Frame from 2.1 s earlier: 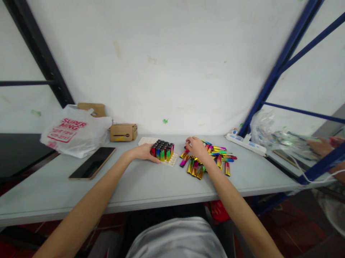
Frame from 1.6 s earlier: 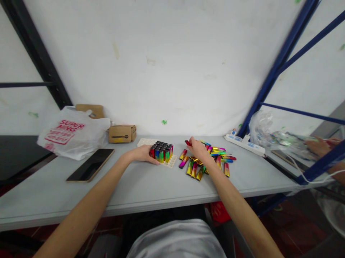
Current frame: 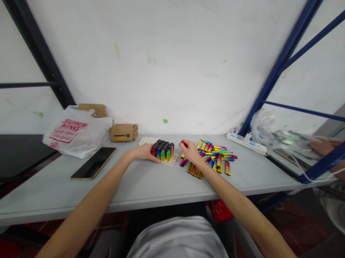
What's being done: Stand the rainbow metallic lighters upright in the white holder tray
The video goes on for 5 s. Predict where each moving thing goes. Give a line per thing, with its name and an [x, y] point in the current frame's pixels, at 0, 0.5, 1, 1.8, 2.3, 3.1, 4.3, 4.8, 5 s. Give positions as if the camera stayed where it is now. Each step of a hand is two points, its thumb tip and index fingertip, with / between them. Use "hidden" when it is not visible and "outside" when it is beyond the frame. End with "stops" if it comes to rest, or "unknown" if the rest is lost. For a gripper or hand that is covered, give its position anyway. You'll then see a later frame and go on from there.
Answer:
rainbow metallic lighter: [185, 145] [176, 150] [170, 154] [168, 155] [173, 149] [173, 146] [167, 153] [164, 156] [165, 156]
rainbow metallic lighter: hidden hidden hidden hidden hidden hidden [189, 149] [183, 146] [183, 142]
left hand: [160, 163]/[160, 151] [160, 162]/[161, 151] [160, 163]/[161, 150] [160, 163]/[162, 150] [167, 159]/[163, 151] [166, 154]/[160, 152] [158, 161]/[161, 148] stops
right hand: [180, 143]/[184, 149] [174, 146]/[176, 149] [168, 156]/[172, 154] [164, 158]/[171, 157] [170, 153]/[178, 155] [173, 148]/[178, 153] [183, 147]/[188, 146] [180, 148]/[180, 147] [180, 143]/[180, 141]

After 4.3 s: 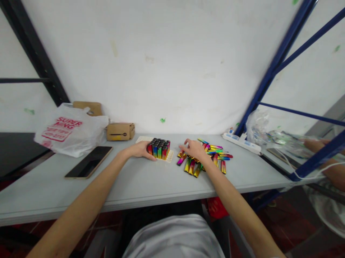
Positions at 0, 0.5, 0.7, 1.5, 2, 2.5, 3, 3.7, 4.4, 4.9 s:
rainbow metallic lighter: [187, 148] [180, 146] [180, 142] [184, 143] [175, 147] [173, 149] stops
rainbow metallic lighter: hidden hidden hidden hidden hidden hidden hidden [191, 146] [184, 146] [181, 143]
right hand: [180, 147]/[185, 145] [177, 147]/[177, 146] [177, 142]/[177, 140] [179, 141]/[182, 147] [173, 144]/[172, 146] [171, 147]/[172, 146] [169, 154]/[171, 153] [192, 148]/[187, 145] [184, 148]/[184, 144] [182, 139]/[182, 138]

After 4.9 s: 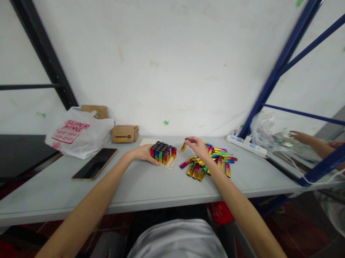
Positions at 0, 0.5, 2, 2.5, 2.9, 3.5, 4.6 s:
rainbow metallic lighter: [184, 145] [187, 144] [186, 146] [179, 153] [177, 153] [173, 154] [174, 153]
right hand: [186, 141]/[186, 140] [184, 140]/[183, 141] [180, 144]/[182, 150] [178, 147]/[182, 154] [176, 150]/[180, 155] [173, 153]/[178, 157] [206, 146]/[205, 146]

